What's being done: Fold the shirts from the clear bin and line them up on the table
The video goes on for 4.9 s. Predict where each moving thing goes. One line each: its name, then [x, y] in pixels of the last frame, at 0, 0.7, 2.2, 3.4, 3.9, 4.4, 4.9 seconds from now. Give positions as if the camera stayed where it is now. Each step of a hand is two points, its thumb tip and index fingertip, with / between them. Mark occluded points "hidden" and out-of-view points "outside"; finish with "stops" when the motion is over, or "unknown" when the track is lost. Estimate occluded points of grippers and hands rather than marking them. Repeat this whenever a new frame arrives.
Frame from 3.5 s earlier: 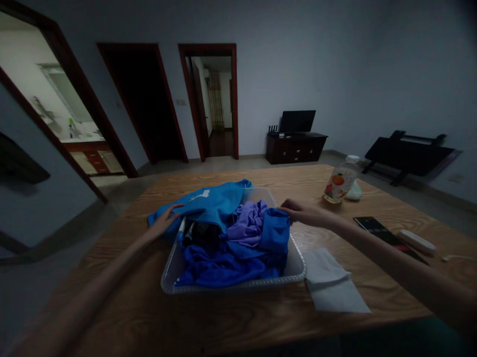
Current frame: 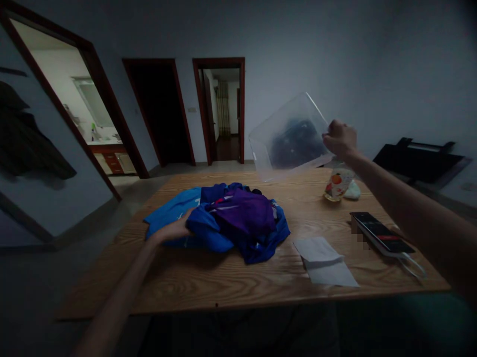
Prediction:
clear plastic bin: [291, 139] [296, 183] stops
white paper tissue: [323, 262] [323, 262] [265, 291] [265, 319] [262, 284] [275, 298] [269, 305]
pile of blue and purple shirts: [235, 220] [224, 225] [232, 224] stops
left hand: [198, 224]/[197, 207] [257, 234]/[268, 220] [269, 307]/[267, 287] [257, 283]/[249, 276] [246, 279]/[245, 270] [252, 288]/[250, 282] [251, 275]/[241, 261]
right hand: [327, 135]/[327, 133] [306, 188]/[320, 197] [310, 285]/[281, 303] [291, 285]/[278, 276] [281, 272]/[273, 263] [303, 274]/[290, 274] [294, 280]/[289, 263]

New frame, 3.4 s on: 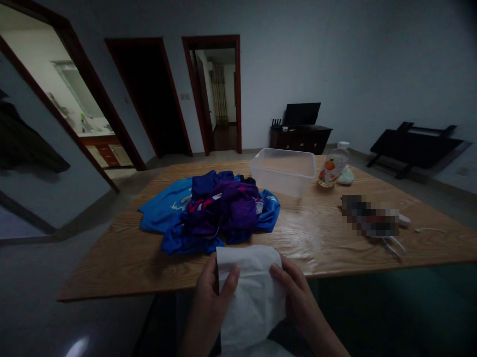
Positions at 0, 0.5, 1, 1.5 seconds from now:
white paper tissue: [250, 296] [251, 266] [261, 277] [254, 283]
left hand: [241, 264]/[235, 258] [234, 261]/[234, 253] [236, 268]/[237, 263] [232, 257]/[227, 245]
right hand: [273, 265]/[264, 258] [267, 254]/[261, 247] [286, 255]/[274, 255] [274, 260]/[273, 245]

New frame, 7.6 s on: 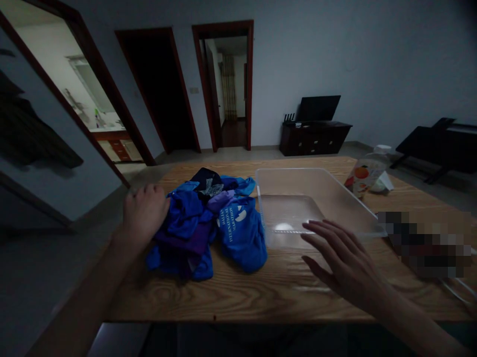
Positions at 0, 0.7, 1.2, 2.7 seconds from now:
royal blue marathon T-shirt: [242, 230] [188, 179] hidden [243, 298]
pile of blue and purple shirts: [190, 223] [149, 278] stops
left hand: [177, 196]/[173, 198] [166, 123]/[177, 134] unknown
right hand: [307, 254]/[300, 238] [300, 233]/[297, 215] [244, 276]/[236, 236] [281, 288]/[273, 282]

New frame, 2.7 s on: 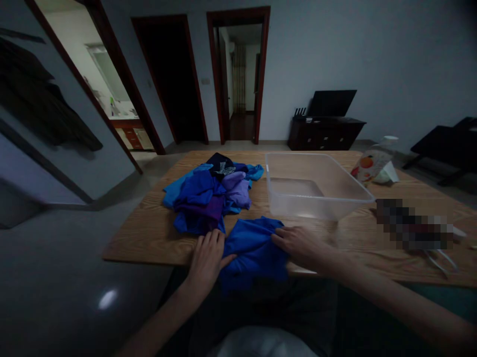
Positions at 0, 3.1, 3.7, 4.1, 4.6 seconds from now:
royal blue marathon T-shirt: [252, 253] [259, 179] [284, 137] [309, 92] [262, 203]
right hand: [283, 250]/[277, 245] [300, 147]/[288, 150] [388, 38]/[406, 31] outside [334, 163]/[337, 153]

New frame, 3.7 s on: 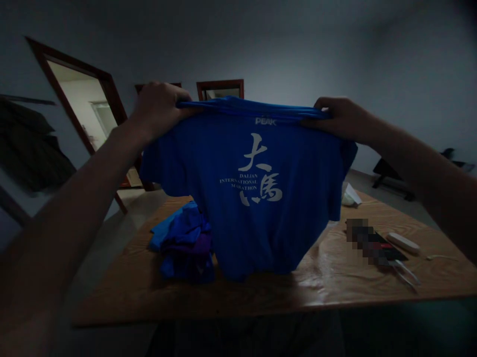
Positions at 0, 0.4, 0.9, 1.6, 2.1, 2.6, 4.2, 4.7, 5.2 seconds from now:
royal blue marathon T-shirt: [250, 183] [257, 160] [234, 237] [268, 273] [269, 252] [256, 214] [227, 215] [249, 245] [253, 255]
left hand: [203, 105]/[192, 107] [186, 84]/[171, 89] [187, 197]/[187, 196] [254, 210]/[262, 205] [257, 159]/[255, 169] [257, 142]/[252, 149] unknown
right hand: [300, 125]/[310, 121] [327, 85]/[331, 80] [286, 200]/[290, 191] [266, 167]/[266, 165] [270, 159]/[262, 161] [277, 144]/[263, 154] [297, 162]/[291, 160] [305, 198]/[302, 200] [313, 233]/[300, 231]

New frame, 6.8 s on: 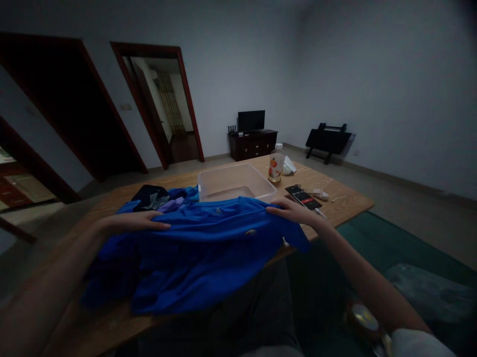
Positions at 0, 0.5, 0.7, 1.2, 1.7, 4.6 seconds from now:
clear plastic bin: [235, 184] [235, 184] [235, 184] [235, 184] [231, 173] [236, 174]
royal blue marathon T-shirt: [212, 250] [219, 262] [221, 263] [227, 265] [226, 261] [221, 261]
pile of blue and purple shirts: [138, 218] [136, 226] [137, 225] [130, 224] [138, 215] [138, 206]
left hand: [165, 227]/[167, 218] [187, 227]/[189, 215] [177, 227]/[183, 211] [157, 233]/[159, 208] [142, 212]/[130, 200] unknown
right hand: [267, 210]/[266, 212] [254, 216]/[246, 215] [247, 212]/[240, 213] [242, 212]/[242, 213] [236, 189]/[238, 190] unknown

